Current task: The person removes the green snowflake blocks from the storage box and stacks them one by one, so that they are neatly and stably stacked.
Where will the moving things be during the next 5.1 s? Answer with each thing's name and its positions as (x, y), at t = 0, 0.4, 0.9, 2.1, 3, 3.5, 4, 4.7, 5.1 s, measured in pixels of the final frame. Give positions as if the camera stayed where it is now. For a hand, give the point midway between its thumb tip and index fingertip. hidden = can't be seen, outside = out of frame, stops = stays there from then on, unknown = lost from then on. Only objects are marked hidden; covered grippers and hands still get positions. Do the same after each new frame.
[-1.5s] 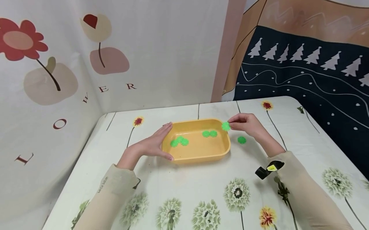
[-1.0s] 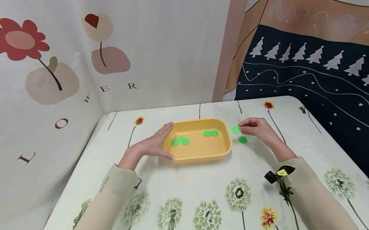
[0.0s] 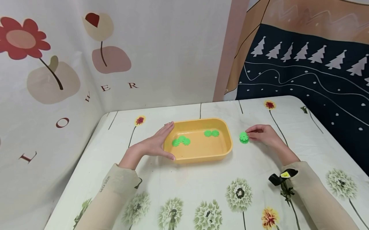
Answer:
green snowflake block: (186, 142) (186, 142) (186, 142) (186, 142) (186, 142) (186, 142) (186, 142) (186, 142) (180, 152)
right hand: (242, 133) (243, 134) (242, 135) (239, 138) (238, 141) (240, 134) (226, 123) (180, 137) (176, 149)

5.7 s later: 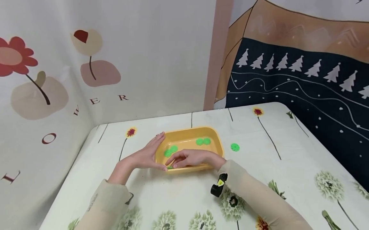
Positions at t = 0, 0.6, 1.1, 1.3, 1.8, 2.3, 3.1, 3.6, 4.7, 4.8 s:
green snowflake block: (171, 167) (173, 165) (174, 165) (174, 166) (183, 148) (229, 135) (236, 145) stops
right hand: (165, 168) (167, 162) (168, 163) (168, 162) (181, 146) (227, 132) (232, 143) (232, 144) (231, 135) (230, 133)

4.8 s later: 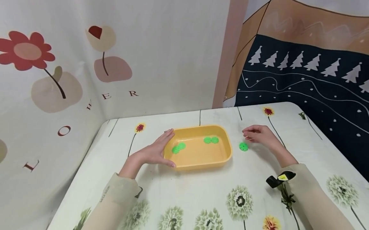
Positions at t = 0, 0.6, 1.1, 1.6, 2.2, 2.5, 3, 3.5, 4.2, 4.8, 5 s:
green snowflake block: (182, 146) (182, 146) (182, 146) (180, 150) (179, 156) (178, 159) (178, 160) (177, 162) (179, 149) (187, 136) (194, 133)
green snowflake block: (176, 149) (176, 149) (176, 149) (170, 157) (178, 164) (179, 164) hidden hidden hidden hidden hidden
right hand: (239, 132) (200, 136) (175, 147) (166, 156) (169, 159) (175, 155) (168, 166) (170, 161) (172, 147) (185, 134) (192, 131)

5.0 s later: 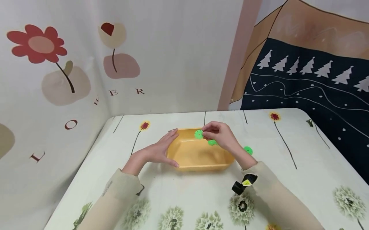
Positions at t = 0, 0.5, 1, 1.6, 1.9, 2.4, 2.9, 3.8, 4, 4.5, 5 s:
green snowflake block: (199, 134) (212, 130) (221, 129) (241, 134) (246, 139) (248, 146) (248, 148) stops
right hand: (197, 132) (210, 129) (220, 125) (239, 131) (244, 136) (247, 144) (247, 146) (247, 146) (247, 147) (248, 144) (244, 136)

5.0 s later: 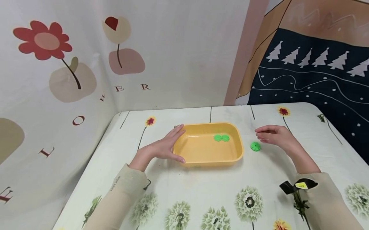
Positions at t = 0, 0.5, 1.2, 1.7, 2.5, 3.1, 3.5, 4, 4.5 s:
green snowflake block: hidden hidden hidden hidden (202, 151) (226, 132) (249, 133) (256, 143) (256, 145)
right hand: (251, 132) (228, 132) (191, 158) (192, 160) (198, 148) (225, 128) (248, 129) (255, 140) (256, 142)

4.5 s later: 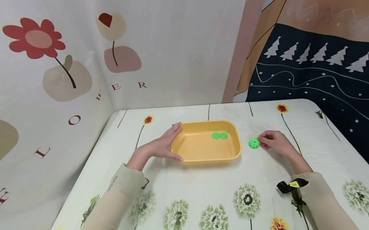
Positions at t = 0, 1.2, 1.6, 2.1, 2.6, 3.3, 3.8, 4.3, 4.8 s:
green snowflake block: (216, 135) (216, 135) (216, 135) (216, 135) (214, 140) (212, 140) (220, 128) (247, 128) (254, 140)
right hand: (254, 140) (253, 136) (249, 130) (220, 129) (208, 140) (205, 138) (216, 125) (244, 125) (252, 136)

